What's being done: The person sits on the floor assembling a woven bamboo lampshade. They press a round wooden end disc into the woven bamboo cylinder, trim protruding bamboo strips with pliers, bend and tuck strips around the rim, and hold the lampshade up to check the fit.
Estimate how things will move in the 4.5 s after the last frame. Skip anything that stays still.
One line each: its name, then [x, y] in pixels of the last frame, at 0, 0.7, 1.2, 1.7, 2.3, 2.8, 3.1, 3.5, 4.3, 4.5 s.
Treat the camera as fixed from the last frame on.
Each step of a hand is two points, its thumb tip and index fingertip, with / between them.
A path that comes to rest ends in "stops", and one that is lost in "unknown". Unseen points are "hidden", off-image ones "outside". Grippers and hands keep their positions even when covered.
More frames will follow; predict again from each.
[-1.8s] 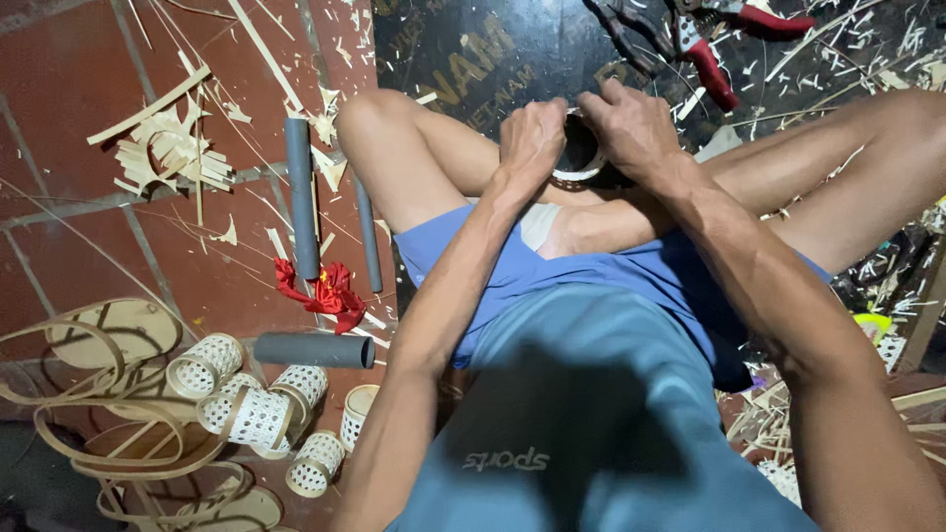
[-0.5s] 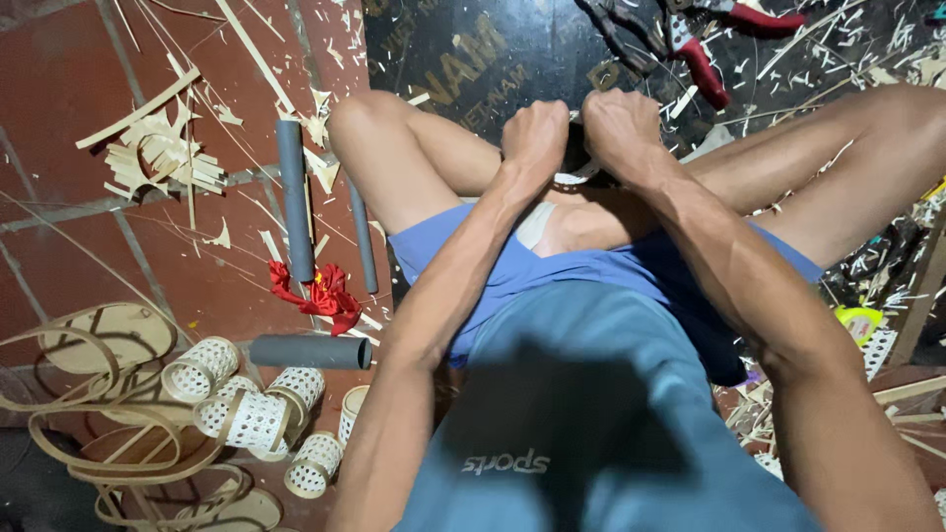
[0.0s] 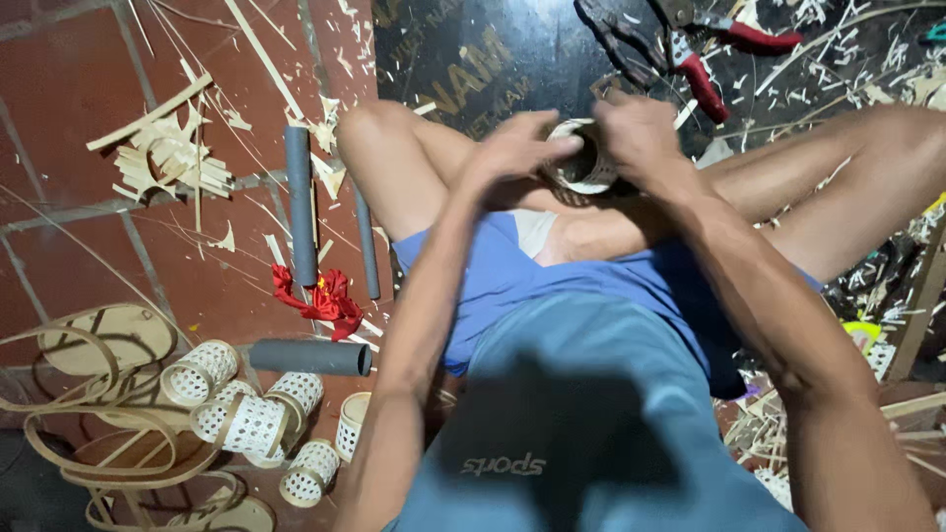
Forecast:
woven bamboo cylinder: [581, 155] [568, 132] [566, 132] [563, 134] [580, 174] [585, 166] [583, 165] [582, 157] [572, 135] [567, 131]
left hand: [575, 138]/[556, 111] [550, 103]/[550, 98] [541, 104]/[542, 111] [545, 119]/[542, 112] [562, 180]/[560, 168] [557, 185]/[552, 166] [557, 177]/[551, 161] [560, 150]/[557, 130] [545, 147]/[536, 128] [536, 135]/[529, 124]
right hand: [604, 124]/[605, 115] [560, 109]/[579, 75] [581, 105]/[582, 82] [569, 118]/[579, 98] [606, 188]/[610, 175] [610, 180]/[623, 158] [609, 178]/[619, 155] [611, 146]/[616, 133] [603, 124]/[608, 116] [607, 101]/[603, 105]

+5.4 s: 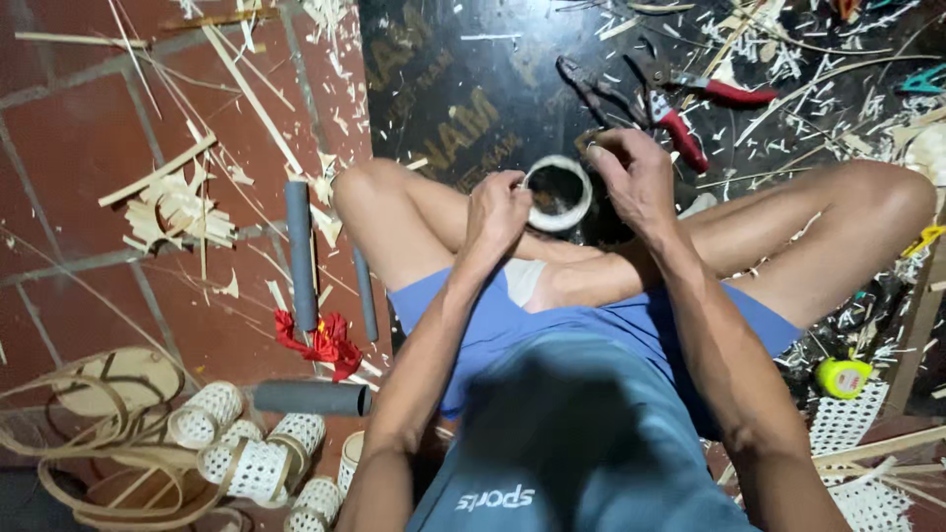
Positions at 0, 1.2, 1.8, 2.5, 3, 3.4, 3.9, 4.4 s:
black metal pliers: [594, 95] [594, 95] [586, 93] [618, 142] [609, 170] [650, 132] [635, 150] [634, 151]
thin bamboo strip: hidden hidden [549, 94] [502, 150] [497, 148] [500, 143] [521, 142] [549, 140]
left hand: [526, 190]/[523, 180] [498, 122]/[499, 102] [537, 105]/[549, 89] [566, 112]/[573, 99] [560, 133]/[567, 135] [419, 168]/[427, 160] [411, 71]/[422, 36] [573, 138]/[589, 109]

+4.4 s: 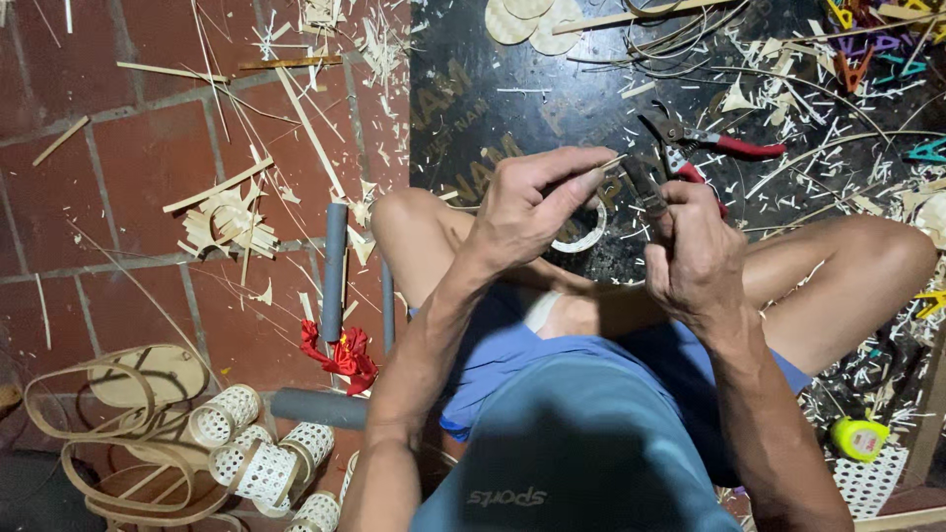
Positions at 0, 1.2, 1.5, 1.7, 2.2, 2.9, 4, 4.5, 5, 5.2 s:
black metal pliers: [647, 195] [632, 226] [628, 219] [620, 220] [597, 215] [592, 130] stops
red-handled pruning shears: [693, 152] [693, 152] [693, 152] [693, 152] [693, 152] [697, 151] [639, 229] [684, 177] [692, 170] [692, 170]
thin bamboo strip: [569, 180] [559, 191] [558, 191] [549, 195] [525, 194] [541, 172] [533, 176] [527, 179] [521, 182] [619, 190]
left hand: [592, 180]/[607, 156] [599, 192]/[608, 185] [589, 192]/[595, 187] [587, 198]/[592, 192] [558, 191]/[559, 196] [572, 164]/[585, 156] [576, 176]/[578, 161] [543, 155]/[547, 147] [392, 165]/[418, 172] [461, 177]/[489, 171]
right hand: [659, 236]/[663, 210] [647, 265]/[648, 254] [649, 259]/[652, 237] [644, 260]/[637, 237] [618, 265]/[612, 256] [633, 170]/[658, 116] [655, 248]/[641, 184] [671, 204]/[683, 164] [648, 188]/[636, 167] [750, 170]/[725, 161]

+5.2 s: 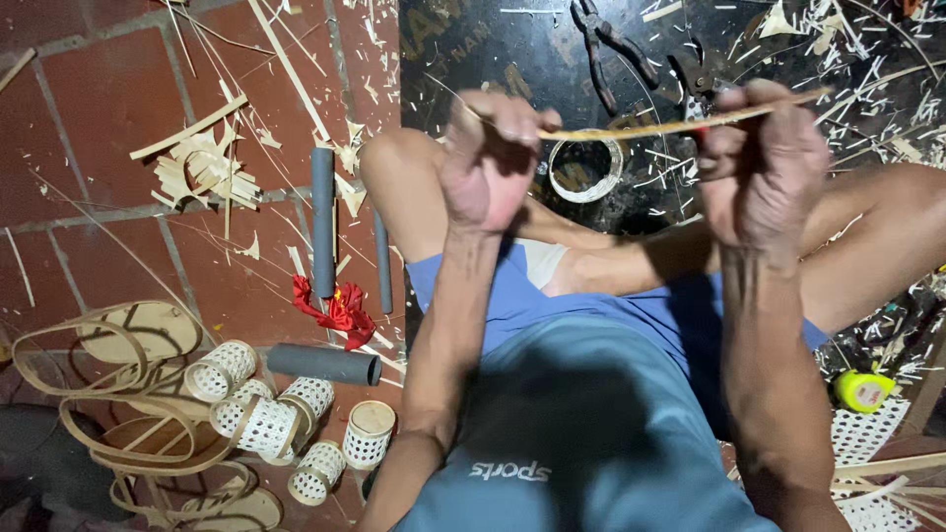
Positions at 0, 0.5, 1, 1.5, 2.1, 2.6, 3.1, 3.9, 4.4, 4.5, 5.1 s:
thin bamboo strip: [636, 132] [736, 193] [672, 182] [621, 220] [578, 209] [577, 207] [572, 211] [575, 209] [579, 211] stops
left hand: [460, 117]/[492, 110] [553, 155]/[553, 148] [531, 194]/[546, 167] [561, 226]/[570, 225] [556, 231]/[564, 213] [564, 205]/[565, 201] [550, 200]/[550, 199] [549, 217]/[557, 209] [555, 216]/[547, 212] [556, 216]/[546, 213] [560, 224]/[570, 212]
right hand: [783, 107]/[753, 98] [907, 176]/[882, 177] [784, 160]/[800, 141] [697, 208]/[686, 209] [607, 234]/[605, 225] [602, 239]/[600, 227] [602, 236]/[597, 226] [599, 229]/[601, 217] [581, 214]/[582, 205] [590, 209]/[585, 203] [597, 209]/[590, 207]

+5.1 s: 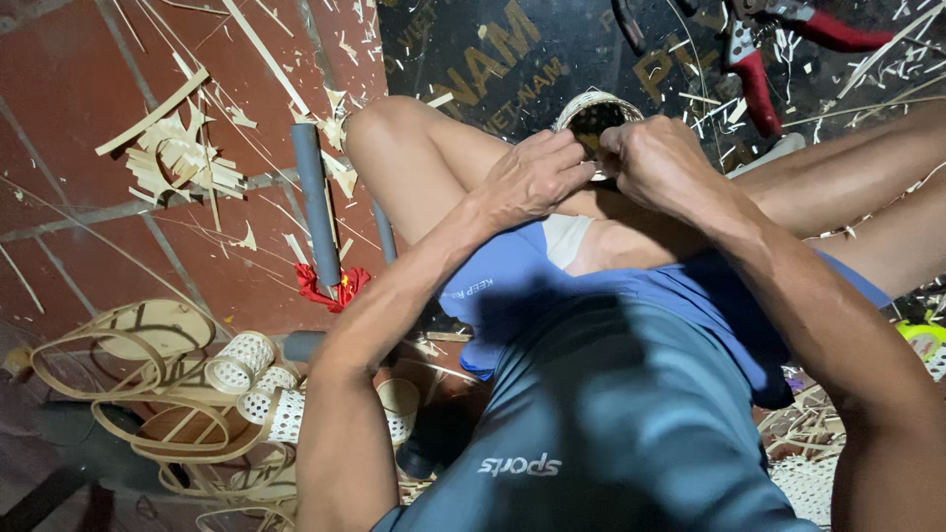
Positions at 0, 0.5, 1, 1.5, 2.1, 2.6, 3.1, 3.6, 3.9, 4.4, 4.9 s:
thin bamboo strip: [602, 170] [599, 170] [596, 169] [594, 169] [592, 173] [583, 173] [587, 175] [610, 137] [610, 131] [600, 119] [604, 134]
left hand: [577, 185]/[587, 171] [576, 188]/[594, 169] [570, 183]/[596, 168] [584, 184]/[572, 181] [581, 188]/[571, 182] [562, 177]/[571, 165] [567, 176]/[558, 171] [605, 155]/[593, 128] [594, 106]/[595, 84] [591, 86]/[592, 75] [595, 112]/[581, 100]
right hand: [616, 162]/[609, 160] [615, 171]/[613, 167] [620, 182]/[619, 172] [618, 190]/[633, 180] [619, 193]/[628, 181] [611, 192]/[615, 180] [611, 194]/[617, 186] [637, 127]/[646, 119] [623, 102]/[634, 98] [613, 80]/[616, 73] [617, 116]/[624, 102]

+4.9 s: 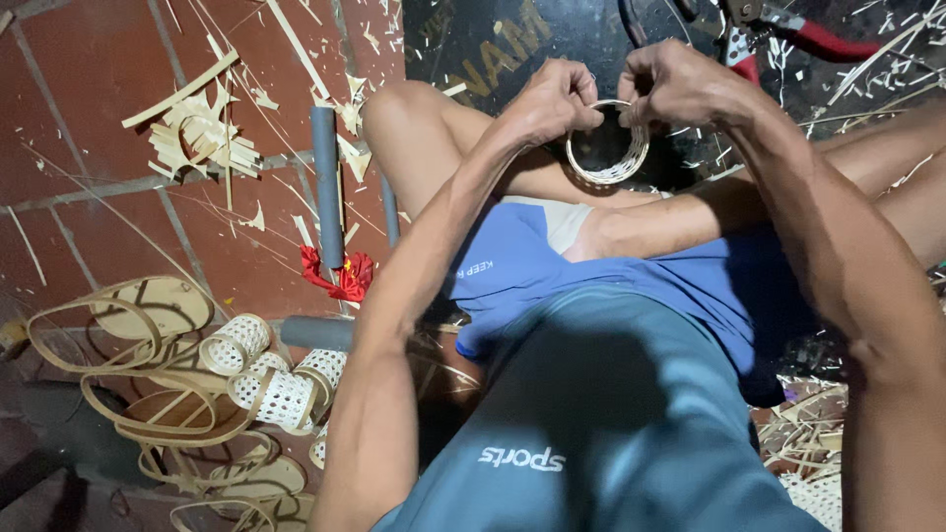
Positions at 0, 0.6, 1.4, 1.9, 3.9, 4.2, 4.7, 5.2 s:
woven bamboo cylinder: [608, 142] [609, 134] [611, 110] [611, 123] [630, 149] [623, 139] [615, 135] [614, 139]
thin bamboo strip: [608, 139] [609, 132] [611, 110] [611, 123] hidden hidden hidden hidden
round pale bamboo disc: hidden hidden hidden hidden outside [678, 57] [617, 119] [614, 125]
left hand: [599, 117]/[587, 105] [589, 140]/[572, 125] [586, 123]/[577, 84] [590, 143]/[576, 98] [587, 140]/[588, 123] [578, 125]/[580, 106] [582, 104]/[588, 84] [586, 108]/[596, 93]
right hand: [621, 122]/[628, 109] [629, 138]/[650, 124] [636, 113]/[652, 102] [633, 129]/[652, 118] outside [712, 57]/[714, 31] [650, 126]/[652, 116] [645, 128]/[650, 126]

